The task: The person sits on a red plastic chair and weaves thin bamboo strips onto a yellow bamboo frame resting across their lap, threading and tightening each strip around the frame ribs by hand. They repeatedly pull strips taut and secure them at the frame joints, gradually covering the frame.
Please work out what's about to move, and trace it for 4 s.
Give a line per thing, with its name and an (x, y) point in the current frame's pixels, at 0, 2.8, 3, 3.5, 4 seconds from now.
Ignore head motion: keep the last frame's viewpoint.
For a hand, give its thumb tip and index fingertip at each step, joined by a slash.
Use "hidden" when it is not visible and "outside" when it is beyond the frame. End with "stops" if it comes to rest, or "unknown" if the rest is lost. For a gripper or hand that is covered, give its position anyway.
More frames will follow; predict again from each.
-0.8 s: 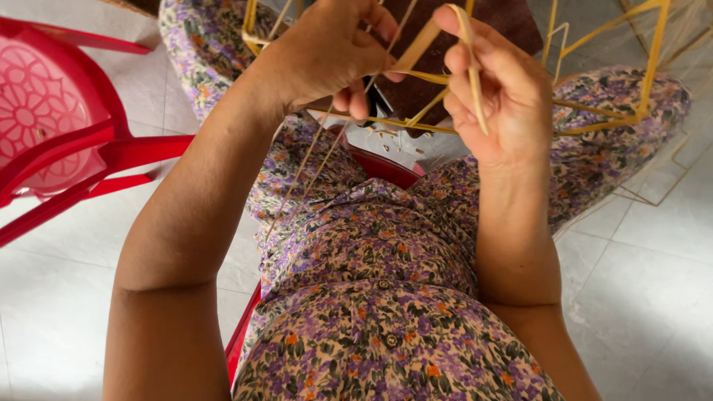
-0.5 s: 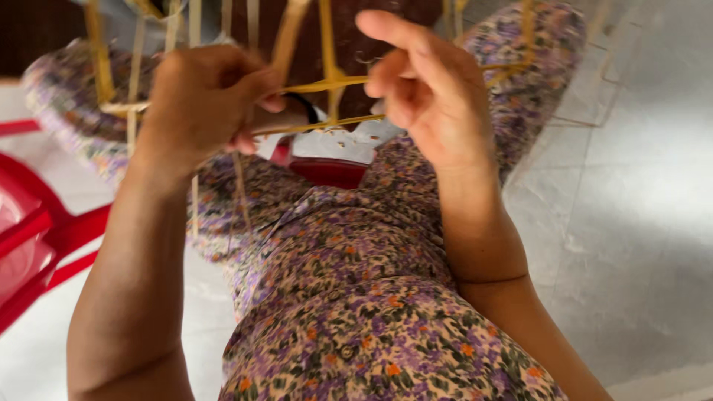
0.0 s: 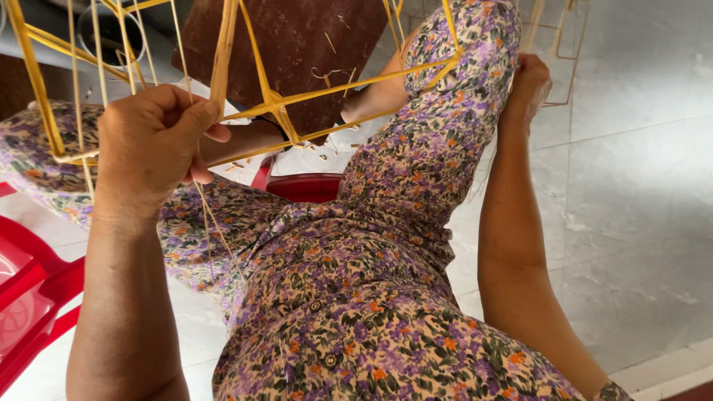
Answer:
yellow bamboo frame: (256, 67) (314, 71) (313, 62) stops
flat pale binding strip: (224, 50) (261, 68) (263, 61) (263, 108) (318, 102)
thin bamboo stick: hidden (277, 152) (275, 150) (265, 110) (278, 141)
left hand: (211, 103)/(214, 119) (254, 63)/(267, 69) (247, 68)/(259, 66) (252, 78)/(264, 85) (262, 74)/(261, 79)
right hand: (515, 54)/(514, 55) (269, 3)/(277, 19) (312, 56)/(306, 65) (262, 102)/(255, 87) (331, 98)/(332, 118)

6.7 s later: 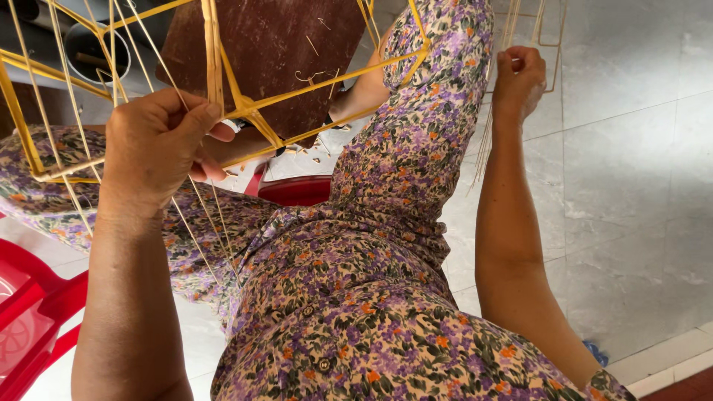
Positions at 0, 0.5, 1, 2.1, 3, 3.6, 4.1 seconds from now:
right hand: (503, 55)/(510, 55) (503, 47)/(507, 59) (511, 53)/(509, 59) (511, 61)/(509, 50) (511, 51)/(499, 47) (509, 57)/(519, 36) (515, 51)/(515, 58)

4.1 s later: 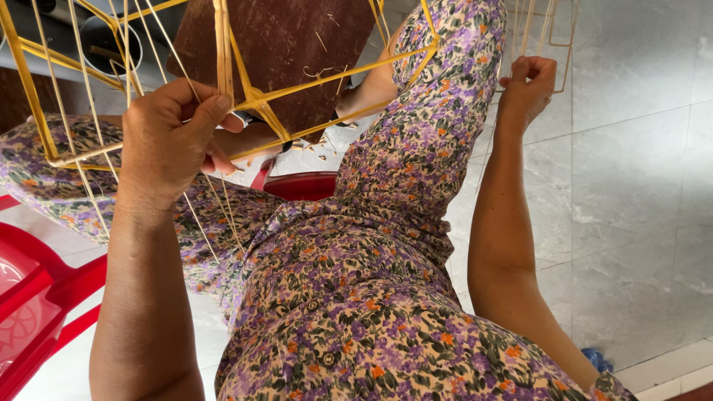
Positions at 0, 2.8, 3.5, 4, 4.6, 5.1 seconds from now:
yellow bamboo frame: (239, 69) (292, 74) (289, 63) (284, 60) (283, 63) (278, 66)
flat pale binding strip: (224, 53) (266, 70) (280, 130) (326, 103) (282, 104) (331, 100)
thin bamboo stick: (214, 150) (262, 178) (260, 160) (257, 157) (248, 185) (247, 174)
thin bamboo stick: (525, 45) (286, 128) (279, 115) (279, 110) (287, 141) (272, 111)
left hand: (222, 94)/(227, 109) (273, 84)/(280, 80) (257, 86)/(275, 79) (257, 58)/(264, 73) (267, 67)/(272, 91) (252, 67)/(265, 62)
right hand: (524, 58)/(524, 65) (279, 23)/(281, 31) (260, 110)/(251, 91) (324, 91)/(327, 112) (315, 71)/(302, 76) (337, 95)/(336, 101)

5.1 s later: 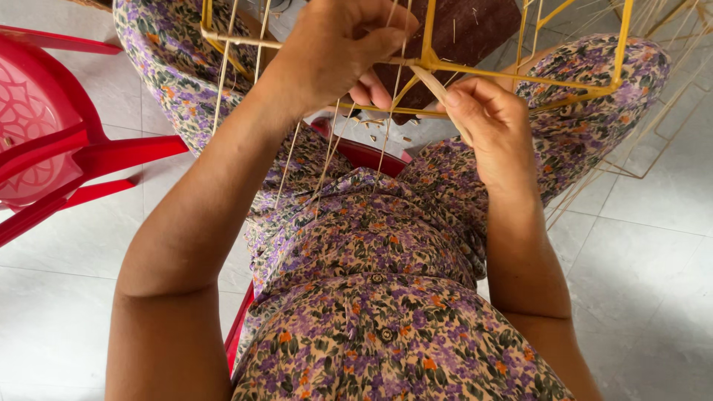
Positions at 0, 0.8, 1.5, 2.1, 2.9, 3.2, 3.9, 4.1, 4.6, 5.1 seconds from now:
yellow bamboo frame: (429, 45) (426, 42) (421, 46) (430, 42) (420, 48) (420, 49) (416, 48) (416, 48) (412, 49) (399, 48)
flat pale binding strip: (443, 97) (436, 19) (403, 97) (463, 45) (431, 65) (428, 90) (448, 33) (436, 53) (432, 91) (427, 72)
thin bamboo stick: (342, 131) (332, 161) (339, 149) (336, 158) (321, 173) (311, 169) (331, 149) (330, 152) (326, 161) (338, 173)
thin bamboo stick: (398, 84) (377, 124) (361, 132) (369, 132) (355, 155) (354, 143) (372, 131) (372, 131) (368, 142) (352, 164)
left hand: (407, 33)/(417, 34) (425, 58)/(412, 41) (410, 63)/(397, 74) (429, 46)/(419, 38) (419, 66)/(413, 50) (419, 80)/(422, 63) (429, 59)/(411, 52) (425, 58)/(411, 52) (409, 85)/(421, 76) (420, 82)/(402, 86)
right hand: (453, 95)/(446, 100) (458, 19)/(438, 12) (406, 101)/(395, 102) (489, 54)/(453, 50) (426, 64)/(434, 57) (433, 96)/(426, 114) (430, 79)/(465, 29) (424, 73)/(452, 34) (446, 98)/(434, 115) (574, 100)/(549, 102)

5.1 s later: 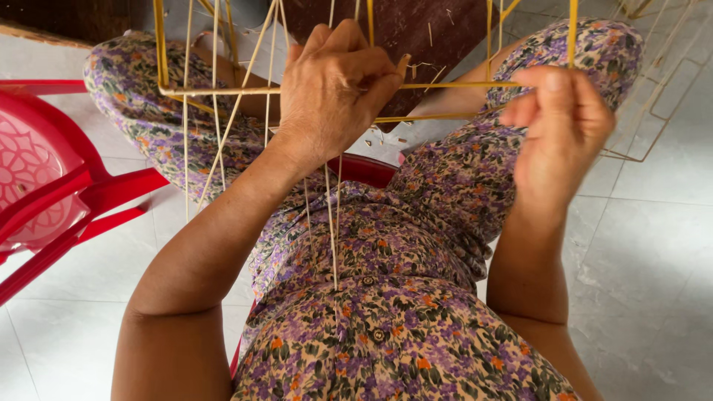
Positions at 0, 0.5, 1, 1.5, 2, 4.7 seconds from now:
yellow bamboo frame: (371, 47) (361, 48) (364, 41) (356, 23) (345, 16) (357, 80)
flat pale binding strip: (402, 67) (388, 72) (393, 66) (387, 74) hidden (375, 73)
thin bamboo stick: (328, 178) (304, 177) (397, 19) outside hidden (274, 99)
thin bamboo stick: (340, 167) (334, 162) (321, 40) (334, 29) (324, 11) (331, 161)
left hand: (397, 78)/(379, 84) (381, 87)/(367, 86) (350, 101)/(352, 75) (377, 80)/(365, 71) (362, 98)/(364, 101) (369, 76)/(373, 78)
right hand: (556, 76)/(531, 80) (393, 81)/(409, 67) (388, 68)/(400, 73) (393, 68)/(400, 71) (391, 85)/(396, 78) (432, 30)/(415, 42)

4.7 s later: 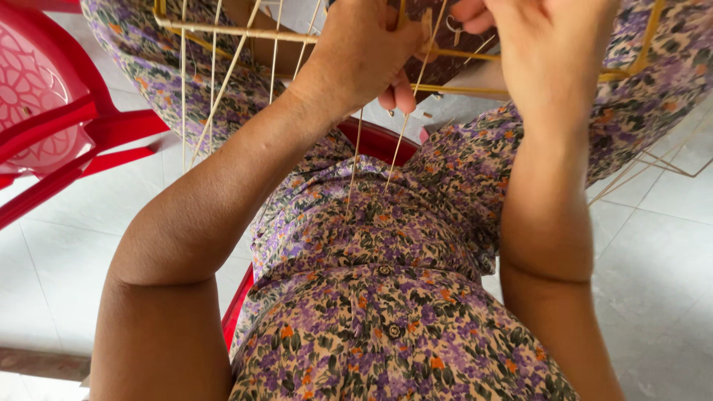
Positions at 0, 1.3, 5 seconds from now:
yellow bamboo frame: (403, 33) (407, 19) outside
flat pale binding strip: (427, 28) (432, 54) hidden
thin bamboo stick: (306, 45) outside outside
thin bamboo stick: (360, 125) (360, 118) outside
thin bamboo stick: (420, 78) (425, 57) outside
left hand: (419, 30)/(423, 34) (430, 62)/(421, 43) (437, 112)/(432, 112)
right hand: outside (441, 62)/(438, 57) outside

